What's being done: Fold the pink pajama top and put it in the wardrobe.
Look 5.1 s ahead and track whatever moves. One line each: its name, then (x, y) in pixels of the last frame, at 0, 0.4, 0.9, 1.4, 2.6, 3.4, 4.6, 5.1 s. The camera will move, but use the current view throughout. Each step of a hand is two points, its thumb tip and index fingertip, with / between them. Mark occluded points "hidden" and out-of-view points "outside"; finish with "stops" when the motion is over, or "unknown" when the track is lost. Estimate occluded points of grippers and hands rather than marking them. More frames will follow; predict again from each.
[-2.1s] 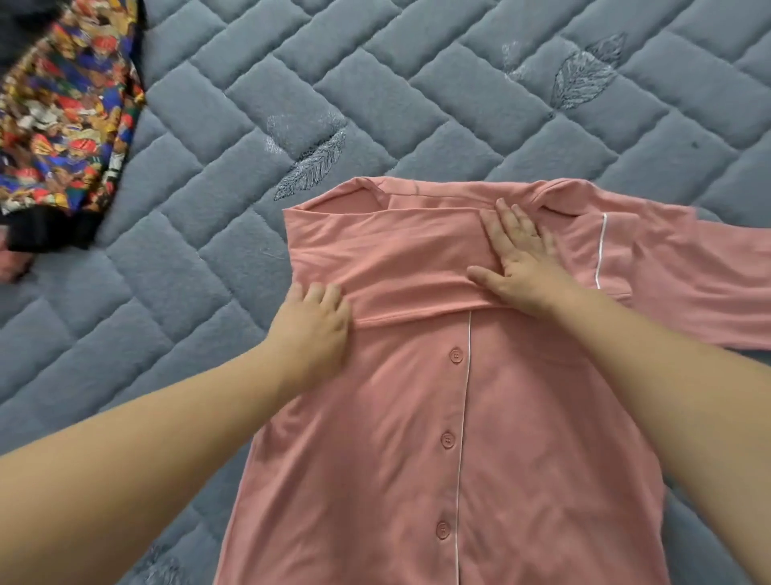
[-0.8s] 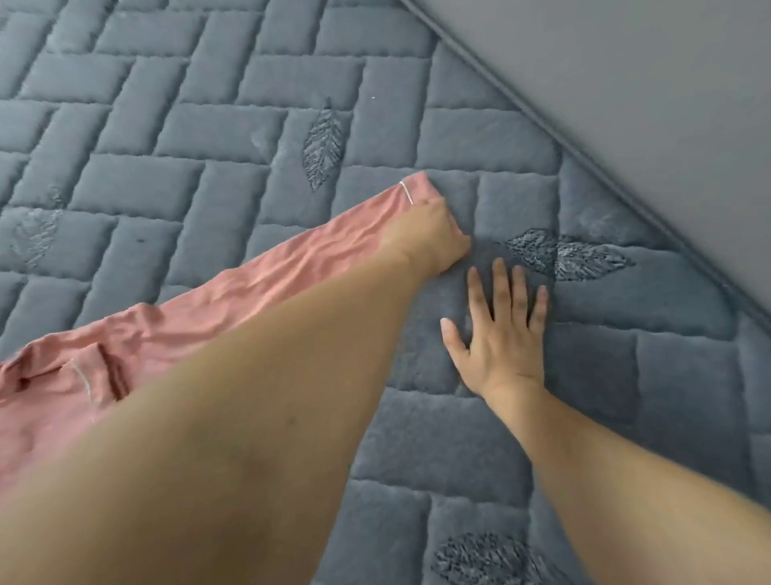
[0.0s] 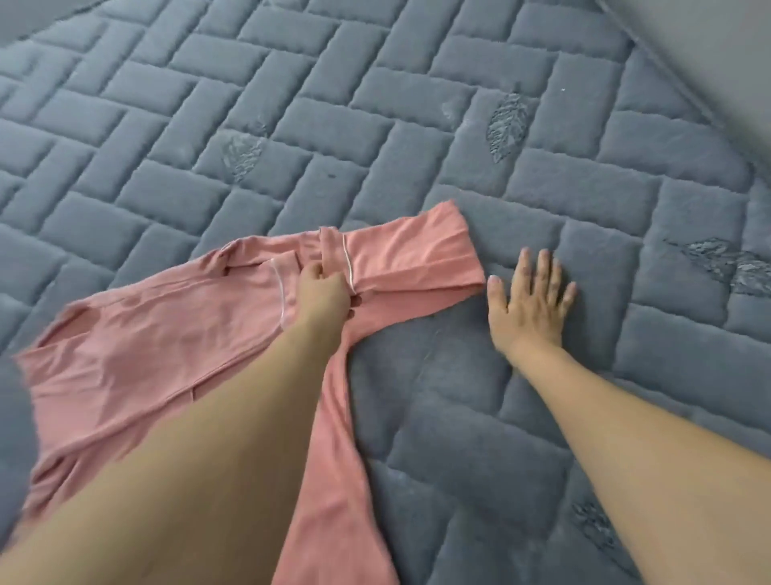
pink pajama top: (205, 368) (194, 445) (201, 428) (195, 420) (192, 416) (184, 413) (211, 413) (207, 412)
left hand: (338, 285)/(346, 268) (33, 412)/(38, 393) (146, 366)/(115, 338) (150, 360)/(108, 334) (189, 348)/(183, 313) (170, 323)/(163, 321) (176, 311)/(173, 312) (183, 313)/(186, 307)
right hand: (495, 279)/(529, 252) (231, 316)/(258, 270) (197, 338)/(207, 291) (212, 336)/(214, 291) (176, 315)/(206, 316) (220, 318)/(229, 307) (265, 276)/(283, 262) (263, 294)/(281, 284)

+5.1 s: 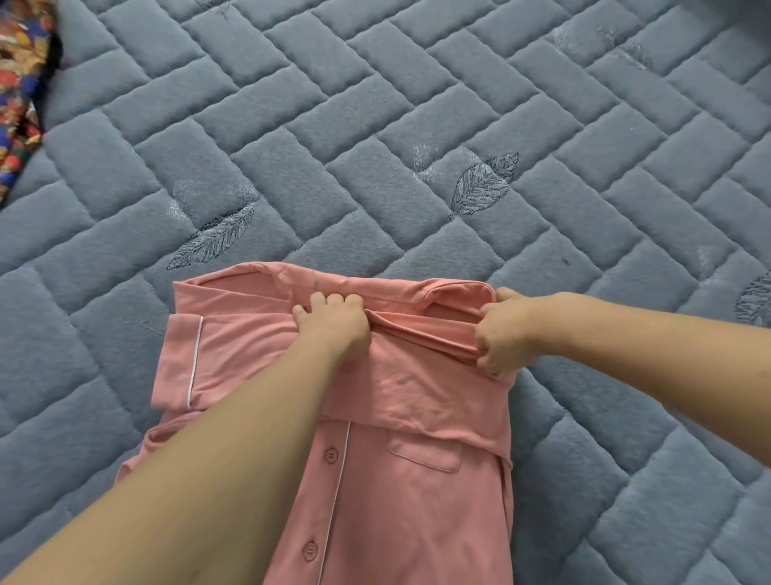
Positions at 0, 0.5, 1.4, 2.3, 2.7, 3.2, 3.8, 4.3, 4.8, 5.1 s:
pink pajama top: (355, 446) (353, 446) (340, 473) (304, 551) outside (322, 442) (354, 381) (346, 373) (312, 384) (268, 399)
left hand: (357, 318)/(351, 307) (356, 319)/(350, 306) (341, 375)/(328, 323) outside outside (103, 347)/(117, 342) (251, 269)/(215, 254) (257, 263)/(219, 248) (159, 388)/(182, 384) (179, 417)/(191, 411)
right hand: (473, 360)/(496, 360) (495, 320)/(509, 312) (440, 398)/(470, 356) outside outside (539, 405)/(538, 387) (478, 306)/(513, 291) (402, 274)/(439, 243) (204, 285)/(255, 266) (195, 296)/(205, 297)

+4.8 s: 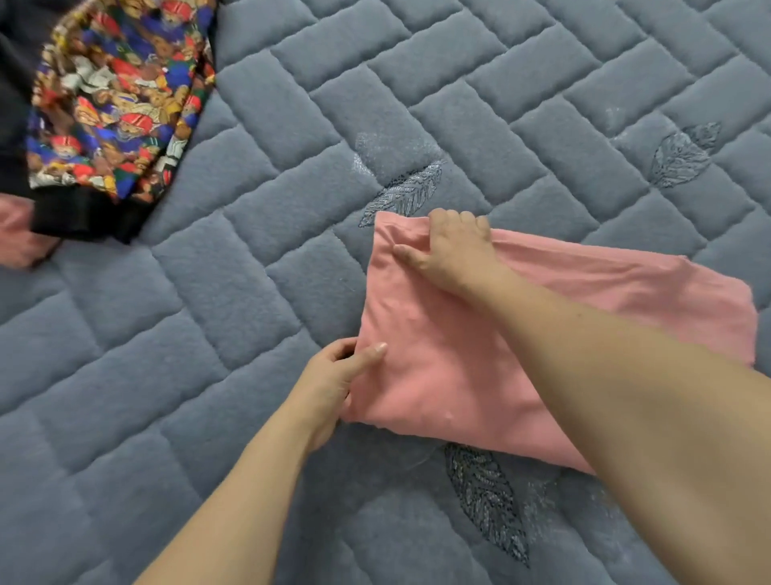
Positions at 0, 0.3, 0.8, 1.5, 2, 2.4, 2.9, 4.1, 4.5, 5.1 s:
pink pajama top: (530, 356) (508, 362) (71, 385) (254, 521) (343, 509) (325, 466) (340, 475) hidden hidden hidden
left hand: (388, 349)/(382, 347) (399, 379)/(399, 374) outside outside outside (189, 505)/(169, 539) (198, 515)/(182, 537) unknown
right hand: (394, 246)/(433, 230) (387, 257)/(396, 259) outside (496, 510)/(460, 492) (514, 434)/(494, 432) (270, 339)/(283, 333) (202, 361)/(243, 383) unknown

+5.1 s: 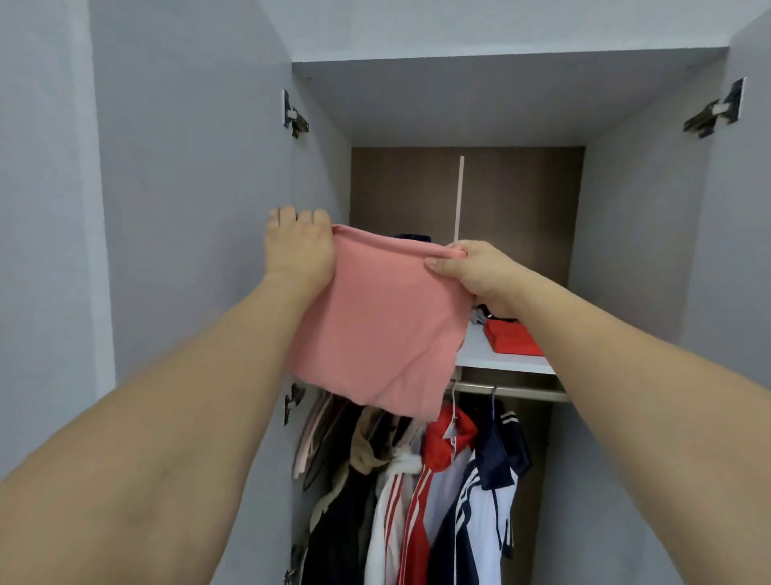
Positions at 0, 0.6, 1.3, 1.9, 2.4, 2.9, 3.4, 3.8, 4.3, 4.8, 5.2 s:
pink pajama top: (379, 320) (376, 268) (363, 318) (368, 315) (365, 321) (365, 320) (377, 317) (377, 317) hidden hidden hidden
left hand: (309, 232)/(310, 227) (330, 200)/(321, 191) (345, 285)/(340, 279) (350, 290)/(342, 295) (351, 304)/(338, 310) (348, 301)/(340, 305) (392, 269)/(384, 251) (481, 308)/(478, 273) outside unknown
right hand: (423, 262)/(432, 264) (409, 213)/(410, 218) (406, 302)/(411, 302) (398, 278)/(401, 286) (382, 318)/(386, 314) (393, 310)/(392, 317) (445, 292)/(459, 268) (559, 338)/(580, 293) unknown

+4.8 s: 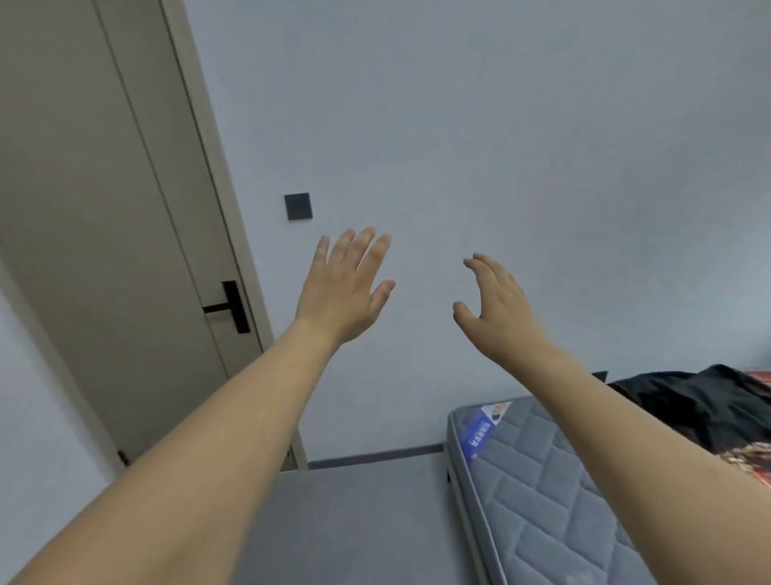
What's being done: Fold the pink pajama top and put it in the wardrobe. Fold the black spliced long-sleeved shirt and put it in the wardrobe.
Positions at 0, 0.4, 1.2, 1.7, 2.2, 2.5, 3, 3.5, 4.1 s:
black shirt with bear-print sleeve: (705, 410) (705, 410) (705, 410) (716, 428) (720, 430) (718, 430) (707, 502) outside outside
left hand: (389, 278)/(380, 234) (484, 285)/(483, 260) (622, 381)/(633, 370) (644, 443)/(659, 435) (644, 442)/(659, 432) (650, 430)/(658, 430) (647, 521)/(650, 528) outside outside
right hand: (460, 302)/(468, 261) (554, 321)/(567, 300) (671, 413)/(691, 407) (667, 461)/(694, 457) (671, 465)/(695, 457) (687, 468)/(693, 457) (732, 582)/(721, 580) outside outside

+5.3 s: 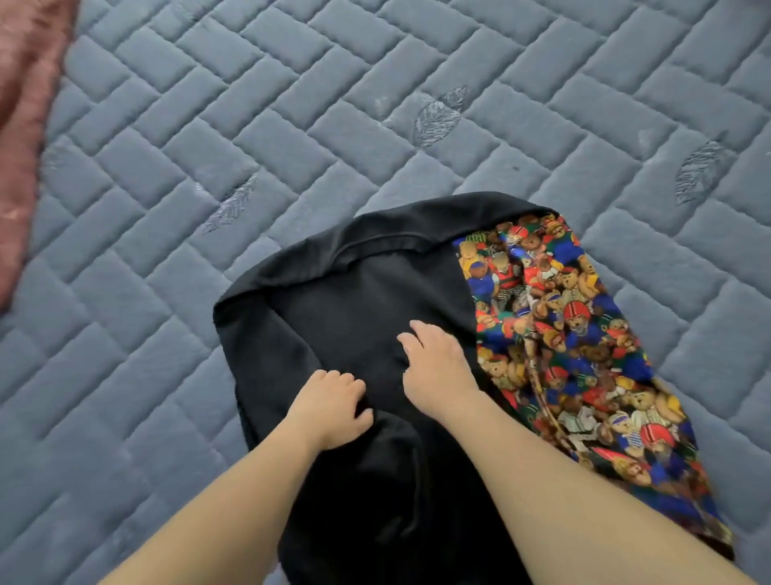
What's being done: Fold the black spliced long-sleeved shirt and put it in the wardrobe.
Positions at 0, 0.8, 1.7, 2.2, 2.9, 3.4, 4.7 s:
black shirt with bear-print sleeve: (446, 398) (286, 376) (165, 333) (238, 330) (381, 321) (394, 293) (403, 318)
left hand: (370, 407)/(352, 404) (121, 484)/(124, 484) outside (74, 367)/(83, 346) (347, 202)/(322, 184) (348, 212)/(319, 188) (428, 269)/(402, 244)
right hand: (412, 366)/(403, 332) (188, 376)/(189, 381) (117, 353)/(133, 317) (181, 352)/(183, 317) (443, 198)/(449, 151) (433, 171)/(441, 151) (517, 259)/(529, 201)

